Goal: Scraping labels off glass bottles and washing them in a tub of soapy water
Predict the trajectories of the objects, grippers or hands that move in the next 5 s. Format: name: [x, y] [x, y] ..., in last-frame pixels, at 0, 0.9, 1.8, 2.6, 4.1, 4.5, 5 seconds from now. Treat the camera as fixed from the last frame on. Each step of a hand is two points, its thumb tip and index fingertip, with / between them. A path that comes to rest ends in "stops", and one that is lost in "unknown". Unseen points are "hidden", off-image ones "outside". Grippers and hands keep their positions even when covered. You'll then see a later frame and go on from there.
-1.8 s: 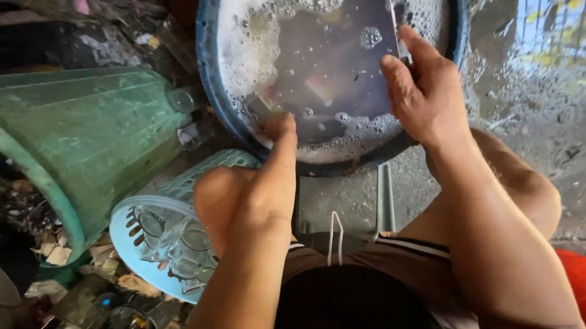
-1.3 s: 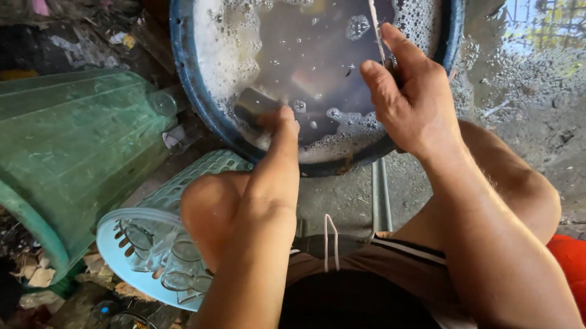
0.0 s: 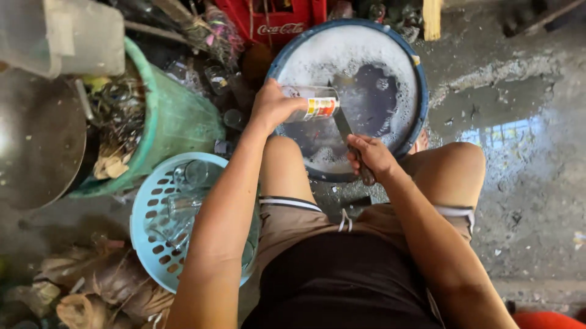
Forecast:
large kitchen knife: [346, 131] [308, 140] [317, 134] [319, 132] [379, 129] [332, 122] [329, 129]
clear glass jar with label: [308, 103] [266, 135] [267, 145] [269, 135] [326, 87] [325, 88] [295, 114]
left hand: [310, 107]/[285, 91] [278, 158]/[259, 128] [278, 166]/[256, 137] [279, 159]/[257, 132] [312, 118]/[307, 93] [315, 119]/[309, 96] [273, 144]/[276, 106]
right hand: [350, 136]/[346, 142] [306, 161]/[307, 144] [314, 149]/[320, 143] [311, 157]/[315, 146] [369, 130]/[366, 133] [336, 135]/[333, 145] [336, 136]/[335, 154]

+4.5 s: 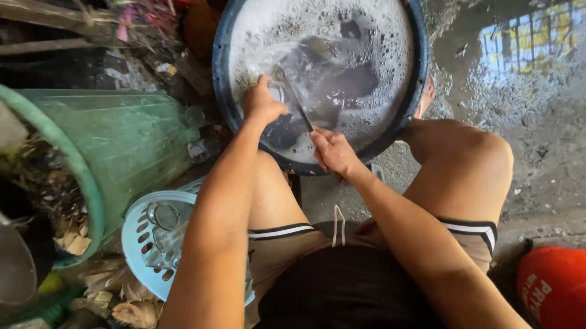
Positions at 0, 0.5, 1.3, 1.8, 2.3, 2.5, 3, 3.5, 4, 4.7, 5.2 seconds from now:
large kitchen knife: [304, 117] [298, 142] [281, 164] [264, 171] [275, 158] [272, 159] [269, 169] [231, 190] [287, 147] [272, 173] [269, 150]
clear glass jar with label: [280, 90] [246, 161] [227, 167] [234, 170] [231, 180] [234, 173] [231, 174] [232, 177] [243, 185] [238, 179] [234, 170]
left hand: [284, 113]/[270, 83] [231, 191]/[218, 145] [238, 196]/[203, 168] [244, 199]/[206, 174] [237, 204]/[200, 176] [243, 197]/[204, 173] [242, 201]/[205, 179] [240, 204]/[199, 182] [237, 208]/[213, 189] [239, 207]/[208, 185] [242, 195]/[207, 167]
right hand: [312, 133]/[311, 144] [308, 151]/[312, 170] [293, 177]/[304, 197] [282, 203]/[285, 192] [288, 171]/[301, 194] [281, 192]/[281, 179] [278, 207]/[276, 188] [275, 214]/[278, 203] [292, 177]/[291, 155] [279, 208]/[277, 199] [283, 195]/[280, 175]

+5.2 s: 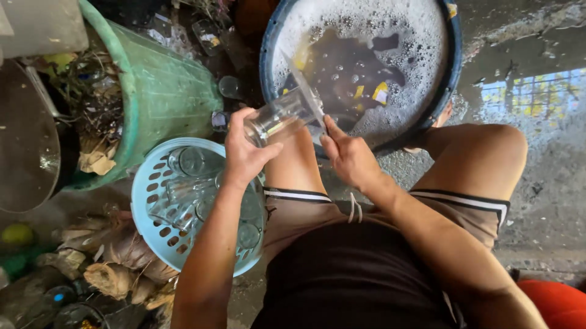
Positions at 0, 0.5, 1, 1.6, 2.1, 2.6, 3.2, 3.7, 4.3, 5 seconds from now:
large kitchen knife: [315, 108] [315, 100] [379, 102] [338, 92] [354, 105] [371, 120] [398, 96] [422, 74] [455, 14] [451, 16]
clear glass jar with label: [279, 118] [278, 101] [303, 74] [311, 67] [278, 89] [137, 271] hidden hidden hidden hidden
clear glass jar with label: hidden hidden hidden hidden hidden hidden hidden hidden [301, 63] [298, 76]
left hand: [281, 144]/[255, 110] [275, 119]/[255, 101] [309, 86]/[289, 66] [308, 76]/[291, 67] [270, 113]/[241, 72] [151, 282]/[112, 288] [208, 260]/[183, 277] [194, 237]/[159, 246] [305, 76]/[292, 82] [300, 90]/[298, 94]
right hand: [318, 153]/[317, 135] [305, 155]/[307, 145] [367, 108]/[360, 124] [337, 104]/[336, 95] [396, 116]/[385, 101] [383, 137]/[386, 151] [401, 135]/[403, 128] [416, 72]/[418, 65] [447, 15]/[445, 11] [439, 19]/[436, 11]

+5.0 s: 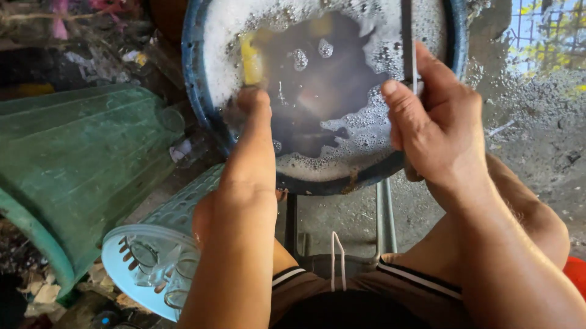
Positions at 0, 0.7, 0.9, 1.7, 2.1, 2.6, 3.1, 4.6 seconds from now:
large kitchen knife: [410, 64] [395, 45] [387, 69] [296, 203] [221, 254] [245, 253] [265, 230] [245, 248]
clear glass jar with label: [252, 71] [251, 53] [263, 72] [231, 193] [236, 222] [231, 215] [223, 230] [213, 228]
left hand: [259, 89]/[258, 92] [267, 71]/[233, 58] [272, 92]/[234, 66] [230, 224]/[194, 185] [233, 256]/[196, 217] [236, 245]/[195, 213] [232, 267]/[185, 226] [222, 263]/[179, 228]
right hand: [388, 79]/[385, 47] [379, 85]/[397, 39] [369, 102]/[380, 71] [301, 210]/[301, 214] [258, 281]/[256, 251] [243, 288]/[253, 252] [271, 254]/[271, 248] [254, 285]/[260, 269]

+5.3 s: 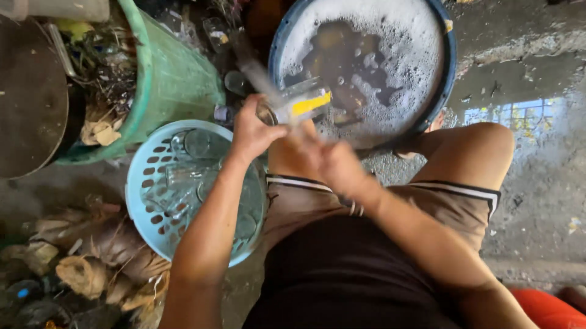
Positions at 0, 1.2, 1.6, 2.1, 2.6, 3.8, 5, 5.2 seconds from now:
large kitchen knife: [286, 114] [299, 119] [382, 114] [343, 91] [320, 108] [310, 114] [330, 123] [328, 116]
clear glass jar with label: [296, 102] [304, 106] [320, 80] [332, 80] [295, 111] [274, 109] [274, 116] [280, 113]
left hand: [290, 132]/[270, 105] [294, 131]/[276, 95] [312, 96]/[308, 71] [320, 96]/[322, 65] [284, 138]/[273, 99] [269, 136]/[249, 102] [281, 143]/[244, 113] [285, 139]/[256, 117]
right hand: [306, 145]/[315, 157] [318, 140]/[316, 123] [374, 115]/[364, 133] [344, 106]/[340, 98] [323, 133]/[321, 116] [308, 149]/[307, 125] [341, 133]/[348, 156] [337, 134]/[340, 146]

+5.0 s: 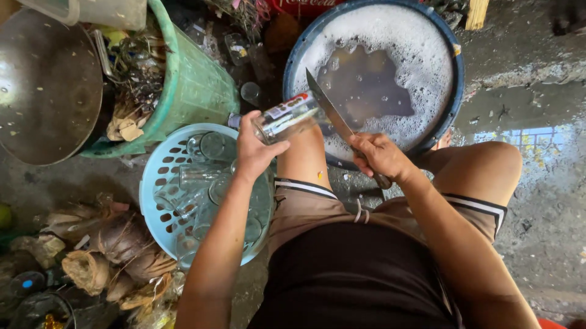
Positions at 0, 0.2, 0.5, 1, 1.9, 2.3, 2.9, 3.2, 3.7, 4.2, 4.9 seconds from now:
large kitchen knife: [341, 126] [340, 119] [307, 135] [289, 140] [325, 119] [303, 121] [329, 104] [319, 118] [295, 112] [297, 114] [320, 109]
clear glass jar with label: [287, 117] [294, 114] [295, 114] [297, 109] [293, 119] [298, 118] [304, 117] [299, 120] [298, 111] [304, 110] [304, 106]
left hand: [292, 143]/[259, 112] [296, 139]/[270, 117] [293, 143]/[270, 113] [291, 142]/[270, 112] [295, 140]/[270, 109] [296, 143]/[275, 114] [290, 141]/[279, 112] [293, 145]/[277, 112] [296, 137]/[275, 111] [301, 135]/[281, 111] [305, 128]/[283, 99]
right hand: [351, 136]/[356, 159] [347, 137]/[349, 149] [327, 161]/[325, 154] [314, 158]/[322, 156] [323, 142]/[329, 134] [318, 154]/[313, 134] [322, 129]/[324, 137] [322, 141]/[323, 124] [311, 146]/[321, 148] [319, 155]/[322, 147] [330, 134]/[328, 115]

